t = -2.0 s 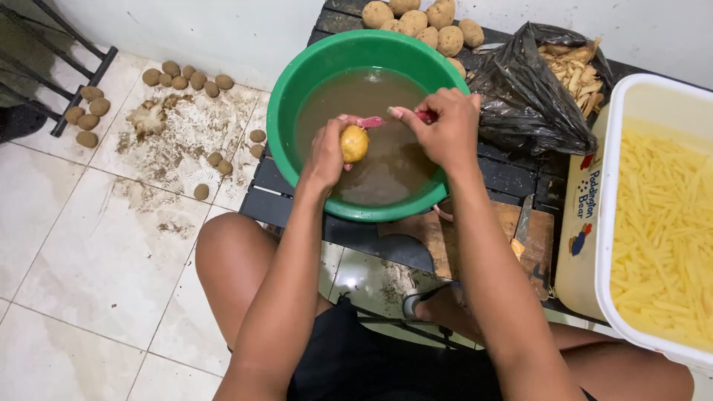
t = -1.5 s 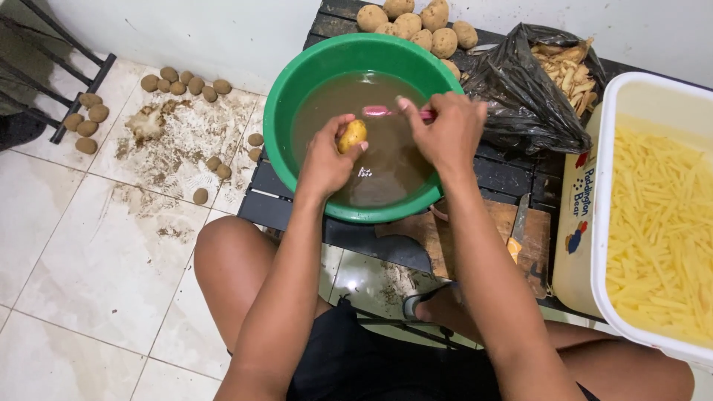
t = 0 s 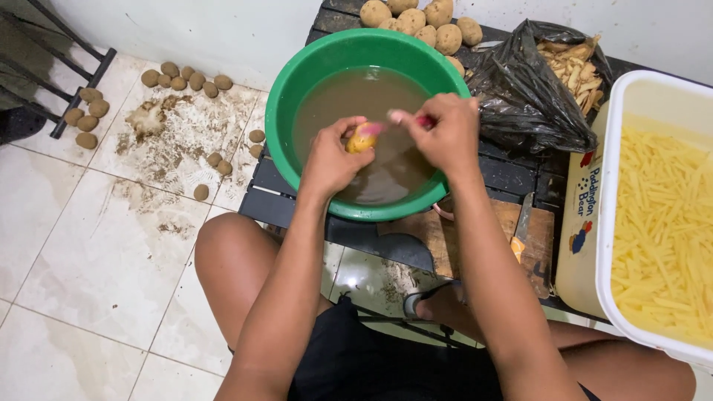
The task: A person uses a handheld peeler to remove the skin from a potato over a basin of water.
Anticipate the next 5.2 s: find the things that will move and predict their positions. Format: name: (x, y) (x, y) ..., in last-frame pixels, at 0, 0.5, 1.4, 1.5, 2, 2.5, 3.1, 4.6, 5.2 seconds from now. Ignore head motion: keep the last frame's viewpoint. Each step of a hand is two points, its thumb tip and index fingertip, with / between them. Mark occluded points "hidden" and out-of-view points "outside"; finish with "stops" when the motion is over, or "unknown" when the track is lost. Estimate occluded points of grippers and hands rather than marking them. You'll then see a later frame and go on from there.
pink toothbrush: (396, 125) (403, 112) (396, 118) (390, 131) (400, 122) (394, 130) (398, 124) (397, 127) (397, 121)
left hand: (373, 154)/(364, 122) (368, 149)/(356, 116) (366, 155)/(362, 118) (364, 154)/(362, 117) (366, 151)/(352, 108) (374, 159)/(370, 115) (367, 159)/(368, 118) stops
right hand: (394, 116)/(418, 126) (409, 107)/(432, 124) (394, 112)/(422, 127) (388, 123)/(413, 132) (404, 117)/(428, 127) (389, 122)/(414, 127) (394, 117)/(419, 123) (396, 119)/(417, 127) (400, 112)/(424, 126)

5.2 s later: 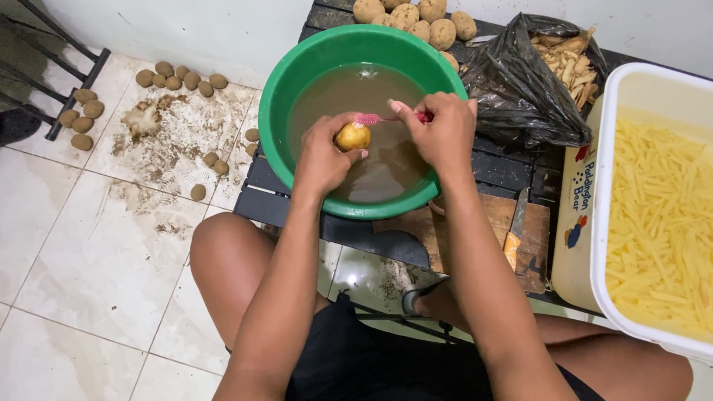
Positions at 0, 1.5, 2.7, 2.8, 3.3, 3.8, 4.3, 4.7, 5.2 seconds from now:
small yellow potato: (353, 136) (352, 135) (352, 133) (350, 132) (346, 127) (357, 135) (350, 131) (339, 121) (348, 124)
pink toothbrush: (390, 118) (390, 118) (392, 121) (391, 119) (396, 110) (393, 116) (388, 123) (385, 140) (386, 119)
left hand: (365, 155)/(359, 117) (365, 155)/(360, 113) (365, 156)/(352, 115) (365, 152)/(351, 112) (360, 139)/(339, 108) (370, 156)/(358, 112) (364, 150)/(354, 110) (359, 135)/(337, 101) (338, 111)/(347, 124)
right hand: (393, 109)/(417, 122) (390, 109)/(415, 124) (391, 110)/(413, 123) (390, 110)/(411, 121) (403, 102)/(426, 119) (391, 110)/(413, 120) (389, 115)/(408, 124) (391, 128)/(412, 135) (389, 110)/(408, 120)

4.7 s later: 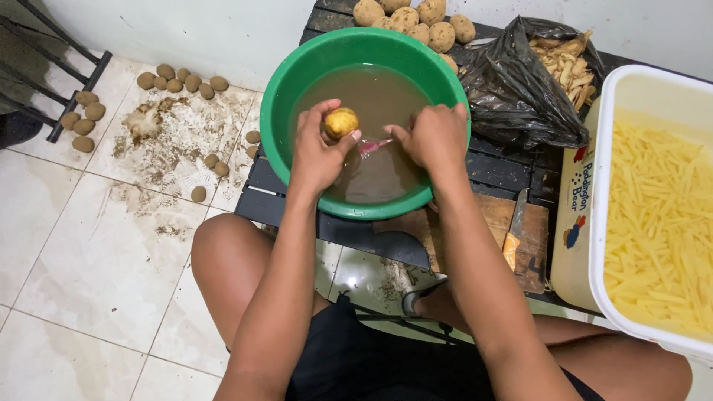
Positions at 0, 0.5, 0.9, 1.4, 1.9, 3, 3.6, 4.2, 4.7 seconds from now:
small yellow potato: (341, 123) (351, 125) (352, 133) (348, 131) (336, 118) (354, 127) (334, 116) (347, 131) (357, 139)
pink toothbrush: (387, 141) (388, 121) (384, 129) (390, 117) (389, 120) (398, 117) (394, 108) (386, 115) (385, 127)
left hand: (361, 136)/(339, 103) (340, 112)/(349, 126) (335, 110)/(353, 125) (328, 108)/(346, 129) (353, 128)/(325, 94) (367, 145)/(362, 102) (350, 132)/(337, 97) (357, 150)/(349, 111) (367, 157)/(360, 122)
right hand: (393, 129)/(413, 136) (391, 112)/(410, 122) (380, 118)/(401, 125) (390, 106)/(410, 119) (392, 109)/(414, 124) (403, 94)/(422, 117) (403, 103)/(423, 113) (396, 112)/(405, 117) (387, 117)/(403, 128)

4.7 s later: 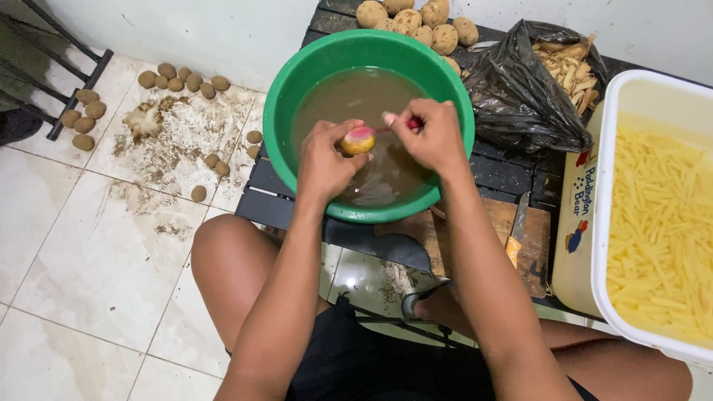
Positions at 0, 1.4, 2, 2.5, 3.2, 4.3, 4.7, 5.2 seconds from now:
small yellow potato: (358, 140) (355, 140) (357, 142) (358, 140) (357, 143) (353, 137) (341, 127) (347, 115)
pink toothbrush: (385, 129) (392, 120) (394, 118) (393, 118) (386, 133) (392, 118) (391, 126) (409, 101)
left hand: (367, 158)/(361, 124) (374, 158)/(366, 120) (373, 163)/(365, 123) (370, 165)/(360, 120) (374, 161)/(372, 128) (364, 158)/(363, 113) (360, 141)/(344, 103) (361, 128)/(343, 93)
right hand: (388, 119)/(403, 130) (400, 109)/(417, 118) (402, 107)/(420, 117) (400, 110)/(416, 119) (389, 120)/(411, 129) (400, 108)/(415, 122) (401, 116)/(418, 129) (423, 92)/(430, 115)

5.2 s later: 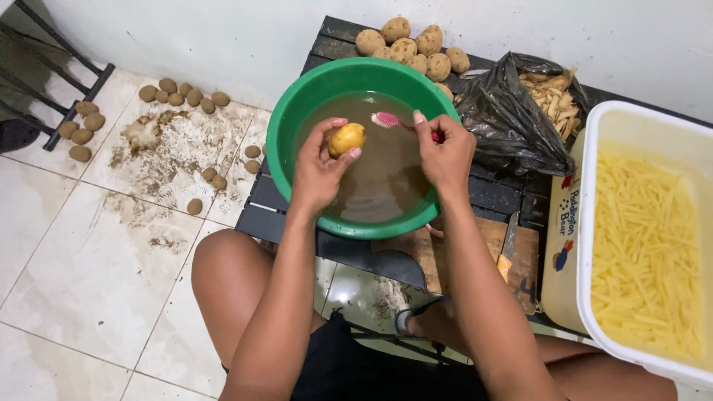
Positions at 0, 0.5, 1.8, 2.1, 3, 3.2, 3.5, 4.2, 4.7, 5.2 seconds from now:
small yellow potato: (346, 138) (347, 139) (361, 153) (355, 150) (359, 151) (361, 152) (362, 154) (335, 142) (346, 147) (357, 153)
pink toothbrush: (405, 126) (393, 132) (391, 136) (381, 148) (388, 146) (385, 151) (390, 142) (382, 159) (391, 138) (381, 151)
left hand: (359, 150)/(343, 117) (362, 155)/(347, 122) (366, 168)/(357, 136) (365, 167)/(358, 132) (366, 165)/(362, 129) (368, 167)/(365, 131) (368, 167)/(367, 133) (347, 151)/(334, 120) (357, 160)/(344, 127) (366, 167)/(355, 131)
right hand: (418, 117)/(424, 139) (404, 127)/(421, 138) (399, 128)/(414, 139) (383, 141)/(399, 144) (392, 136)/(409, 147) (388, 142)/(404, 148) (396, 133)/(409, 143) (392, 147)/(408, 156) (403, 131)/(418, 146) (384, 139)/(402, 147)

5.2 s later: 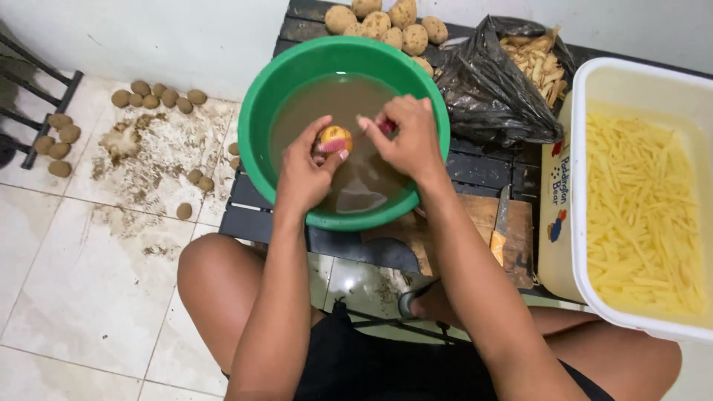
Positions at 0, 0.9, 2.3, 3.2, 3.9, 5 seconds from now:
small yellow potato: (334, 140) (339, 137) (328, 134) (317, 126) (337, 132) (325, 129)
pink toothbrush: (359, 136) (374, 116) (372, 123) (363, 138) (372, 123) (372, 130)
left hand: (345, 154)/(329, 118) (342, 152)/(324, 108) (339, 146)/(321, 113) (333, 138)/(309, 107) (344, 146)/(331, 112) (335, 144)/(313, 102)
right hand: (361, 122)/(380, 129) (386, 109)/(400, 118) (379, 112)/(390, 124) (370, 126)/(388, 132) (377, 112)/(392, 125) (380, 119)/(396, 129)

